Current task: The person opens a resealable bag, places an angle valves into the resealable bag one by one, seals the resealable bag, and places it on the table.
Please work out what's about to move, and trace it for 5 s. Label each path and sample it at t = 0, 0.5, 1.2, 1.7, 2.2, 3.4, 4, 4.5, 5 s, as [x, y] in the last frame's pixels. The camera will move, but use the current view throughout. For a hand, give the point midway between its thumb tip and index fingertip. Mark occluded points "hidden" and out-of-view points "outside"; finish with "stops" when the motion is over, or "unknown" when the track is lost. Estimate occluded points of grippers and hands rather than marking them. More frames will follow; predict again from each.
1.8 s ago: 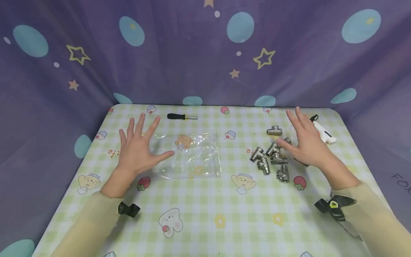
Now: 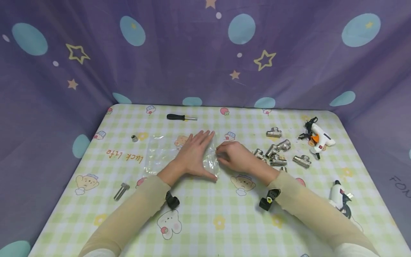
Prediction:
left hand: [211, 155] [211, 156] [208, 153] [206, 153] stops
right hand: [212, 156] [205, 160] [202, 157] [206, 158] [207, 159] [231, 143] [249, 151] [250, 154] [249, 157]

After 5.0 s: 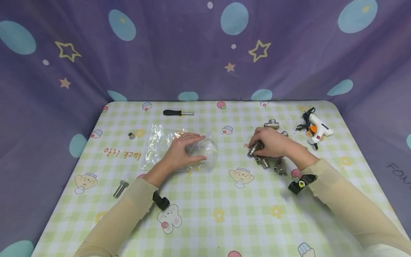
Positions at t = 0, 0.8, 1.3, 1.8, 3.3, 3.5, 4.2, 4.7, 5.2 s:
silver angle valve: [254, 148] [251, 143] [237, 138] [216, 143] [194, 149] [193, 149] [196, 154] stops
right hand: [247, 151] [243, 145] [228, 140] [208, 144] [195, 146] [195, 146] [206, 145] [258, 122] [266, 124]

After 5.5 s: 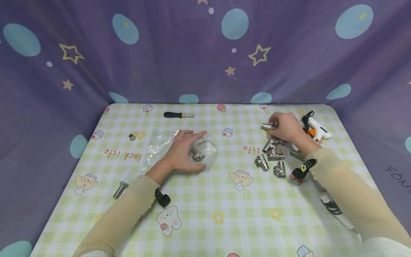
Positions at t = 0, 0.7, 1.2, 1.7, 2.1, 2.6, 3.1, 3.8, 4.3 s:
silver angle valve: [268, 126] [225, 140] [205, 148] [198, 152] hidden hidden hidden hidden hidden
silver angle valve: [261, 163] [261, 163] [261, 163] [261, 163] [261, 163] [261, 163] [262, 163] [242, 147] [213, 148]
right hand: [264, 125] [223, 142] [203, 151] [199, 153] [216, 143] [252, 150] [256, 167] [234, 150] [211, 150]

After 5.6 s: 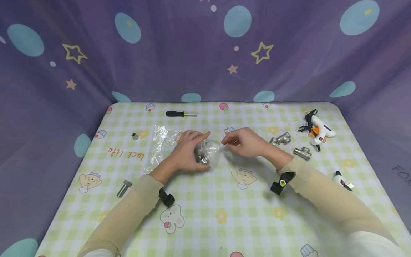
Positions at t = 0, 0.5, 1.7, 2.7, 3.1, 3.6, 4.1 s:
silver angle valve: hidden [268, 143] [234, 140] [204, 149] hidden hidden hidden
right hand: [221, 145] [258, 144] [224, 142] [202, 149] [207, 151] [243, 140] [268, 148]

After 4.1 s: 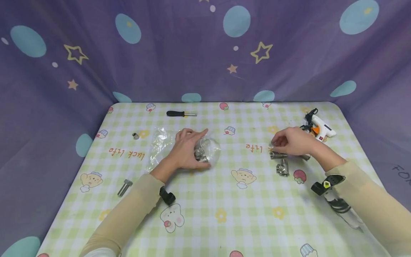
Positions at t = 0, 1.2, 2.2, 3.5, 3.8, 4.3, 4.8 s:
silver angle valve: [278, 153] [256, 138] [204, 143] [200, 149] hidden hidden hidden
right hand: [268, 148] [247, 139] [200, 144] [201, 147] [206, 147] [235, 141] [261, 152]

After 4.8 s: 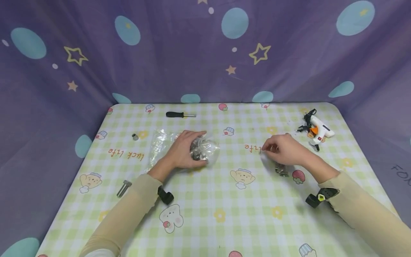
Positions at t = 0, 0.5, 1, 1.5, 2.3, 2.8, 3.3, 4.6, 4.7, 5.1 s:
silver angle valve: [281, 170] [281, 168] [275, 158] [248, 144] [211, 147] [202, 150] [201, 153] hidden hidden hidden
right hand: [259, 152] [273, 171] [268, 161] [243, 148] [207, 149] [202, 155] [200, 156] [268, 136] [273, 137] [276, 140]

